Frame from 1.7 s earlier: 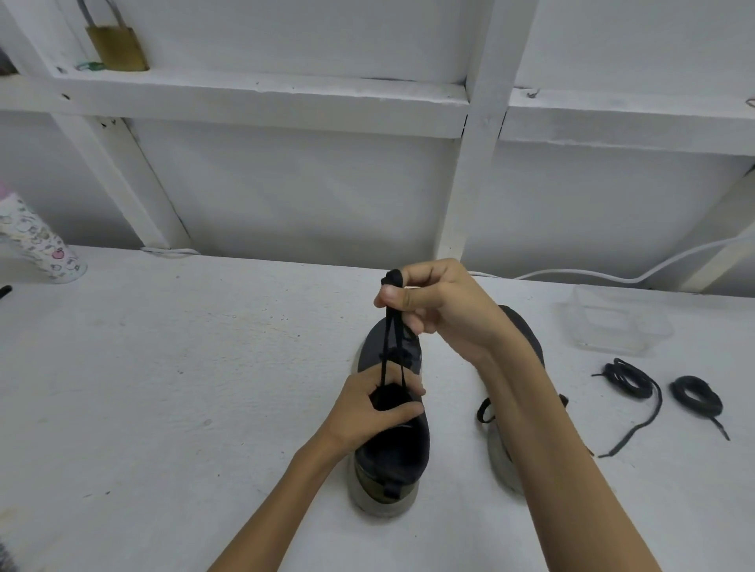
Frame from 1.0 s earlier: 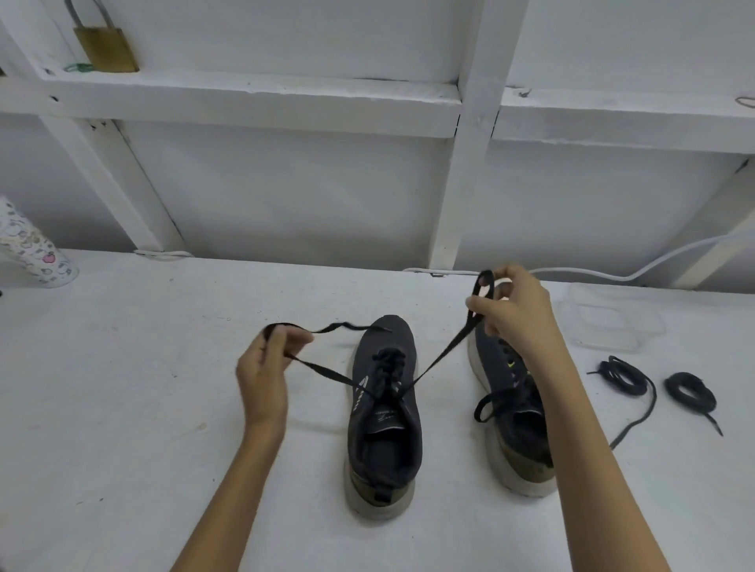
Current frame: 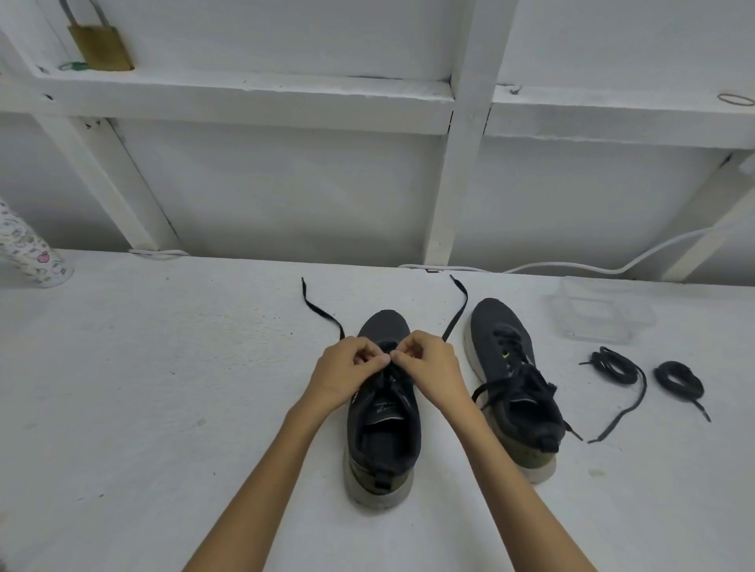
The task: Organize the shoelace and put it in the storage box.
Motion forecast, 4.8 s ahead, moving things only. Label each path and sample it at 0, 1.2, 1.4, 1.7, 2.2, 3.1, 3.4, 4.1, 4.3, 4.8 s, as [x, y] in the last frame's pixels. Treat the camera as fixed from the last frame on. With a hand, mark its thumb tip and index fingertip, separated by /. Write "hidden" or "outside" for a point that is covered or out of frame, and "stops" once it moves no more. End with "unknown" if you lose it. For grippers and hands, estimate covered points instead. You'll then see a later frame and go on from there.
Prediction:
left hand: [388, 355]/[384, 357] [373, 353]/[377, 356] [365, 350]/[369, 356] [364, 355]/[360, 347] [373, 361]/[377, 357] [374, 361]/[375, 354] [373, 366]/[377, 363] [367, 360]/[371, 367] [366, 362]/[373, 371] [367, 356]/[374, 367]
right hand: [393, 352]/[396, 355] [396, 354]/[400, 360] [401, 354]/[402, 358] [400, 363]/[405, 364] [397, 364]/[396, 365] [394, 358]/[395, 365] [392, 359]/[397, 369] [402, 358]/[403, 367] [410, 359]/[410, 363] [405, 359]/[412, 369]

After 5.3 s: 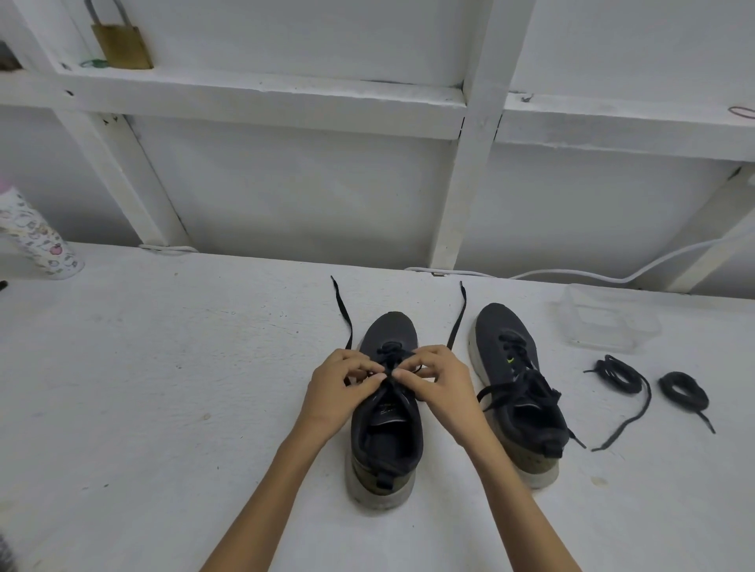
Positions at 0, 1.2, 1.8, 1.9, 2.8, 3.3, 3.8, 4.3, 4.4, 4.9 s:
left hand: [382, 373]/[384, 366] [380, 358]/[375, 372] [353, 367]/[356, 368] [353, 374]/[356, 378] [378, 379]/[378, 387] [356, 380]/[358, 398] [378, 363]/[378, 386] [371, 357]/[379, 387] [373, 357]/[383, 383] [362, 368]/[367, 379]
right hand: [392, 369]/[396, 371] [401, 360]/[404, 376] [414, 379]/[417, 374] [413, 387]/[415, 386] [396, 382]/[401, 391] [413, 384]/[416, 395] [406, 369]/[408, 386] [408, 360]/[407, 377] [402, 365]/[405, 382] [402, 380]/[420, 401]

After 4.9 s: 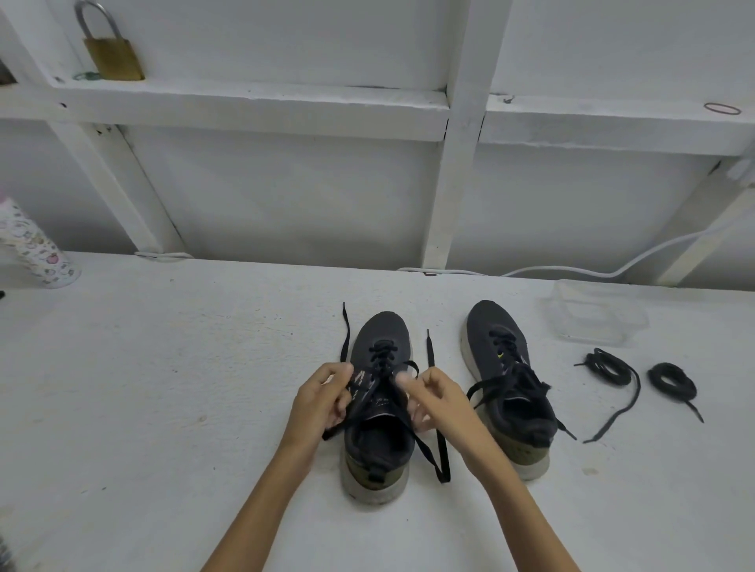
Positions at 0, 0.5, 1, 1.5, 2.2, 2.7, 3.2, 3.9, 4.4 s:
left hand: [353, 365]/[359, 376] [359, 422]/[353, 383] [366, 372]/[348, 358] [416, 393]/[362, 337] [412, 385]/[371, 343] [382, 252]/[389, 263] [408, 181]/[415, 211] [400, 185]/[403, 216] [389, 209]/[395, 211]
right hand: [392, 376]/[412, 396] [405, 378]/[413, 366] [371, 339]/[386, 345] [361, 325]/[389, 331] [376, 276]/[389, 286] [392, 246]/[400, 235] [401, 162]/[409, 155] [396, 199]/[407, 190] [405, 208]/[403, 221]

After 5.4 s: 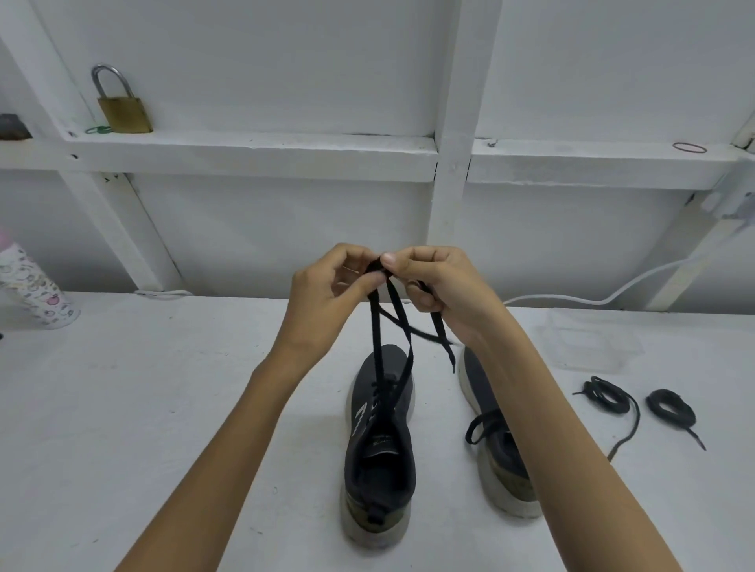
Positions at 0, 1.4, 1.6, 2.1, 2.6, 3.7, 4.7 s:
left hand: [380, 273]/[379, 261] [375, 390]/[382, 388] [356, 396]/[366, 396] [370, 432]/[366, 427] [356, 423]/[352, 434] [361, 353]/[377, 352] [369, 388]/[380, 355]
right hand: [383, 259]/[384, 271] [404, 413]/[396, 395] [418, 409]/[413, 420] [390, 439]/[403, 423] [419, 420]/[422, 429] [412, 350]/[404, 368] [374, 393]/[378, 367]

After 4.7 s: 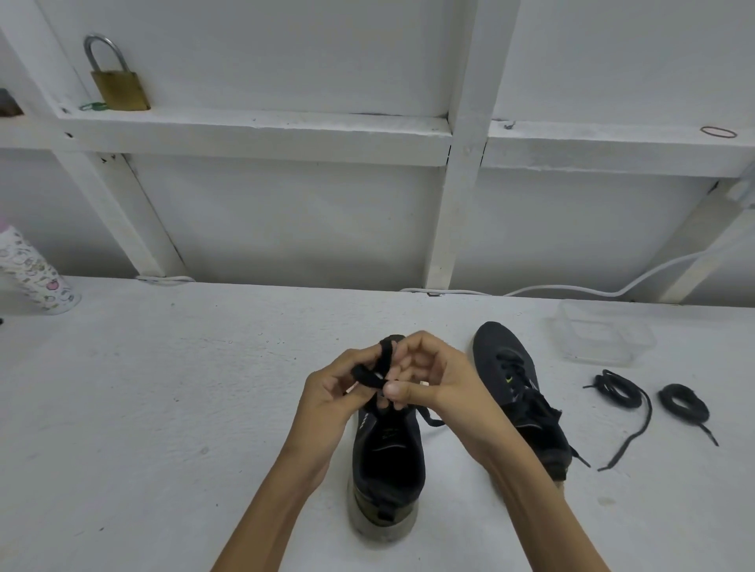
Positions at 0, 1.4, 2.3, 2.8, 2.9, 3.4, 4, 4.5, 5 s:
black sneaker with laces: [387, 442] [389, 440] [388, 438] [387, 439] [388, 438] [387, 438] [391, 437] [389, 438] [398, 416]
black sneaker with laces: [520, 407] [520, 407] [520, 407] [520, 407] [520, 407] [520, 407] [520, 407] [526, 419] [468, 420]
left hand: [378, 382]/[391, 348] [381, 400]/[393, 396] [355, 398]/[358, 385] [289, 407]/[290, 399] [285, 416]/[287, 408] [316, 412]/[322, 400] [404, 430]/[411, 414] [384, 461]/[367, 402] [391, 429]/[377, 382]
right hand: [384, 388]/[389, 361] [401, 420]/[396, 414] [406, 403]/[400, 394] [469, 428]/[453, 435] [472, 429]/[457, 437] [446, 418]/[440, 404] [429, 434]/[425, 436] [547, 446]/[521, 380] [481, 439]/[467, 384]

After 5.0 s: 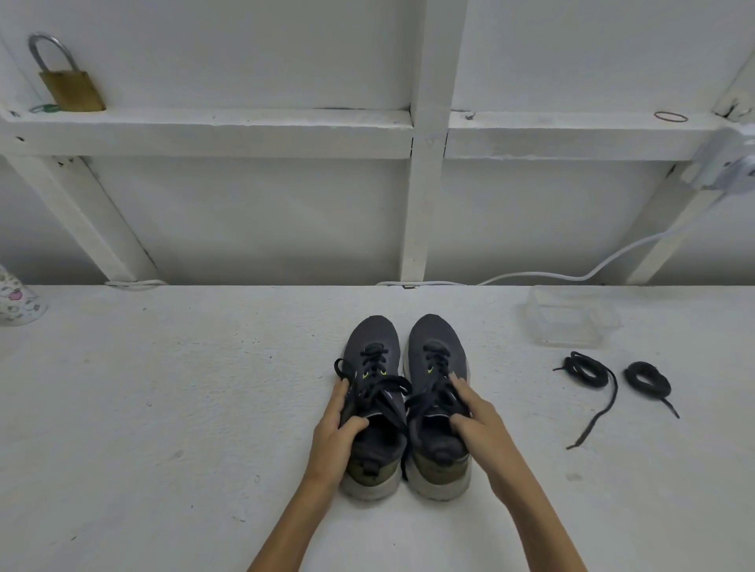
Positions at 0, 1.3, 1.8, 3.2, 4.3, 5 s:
black sneaker with laces: [373, 408] [365, 337] stops
black sneaker with laces: [436, 407] [419, 336] stops
clear plastic storage box: [570, 317] [570, 317] [570, 317] [508, 301] [492, 299] [492, 299]
coiled black shoelace with long tail: [586, 372] [586, 372] [586, 372] [586, 372] [569, 366] [475, 350]
coiled black shoelace with short tail: [648, 380] [648, 380] [648, 380] [648, 380] [635, 382] [522, 350]
left hand: [365, 421]/[351, 376] [351, 336]/[346, 318] [352, 332]/[344, 311] [497, 416]/[477, 379] [604, 387]/[586, 360] [491, 353]/[481, 327]
right hand: [451, 425]/[439, 373] [433, 345]/[430, 316] [429, 340]/[436, 311] [513, 316]/[518, 304] [619, 383]/[612, 357] [510, 343]/[517, 317]

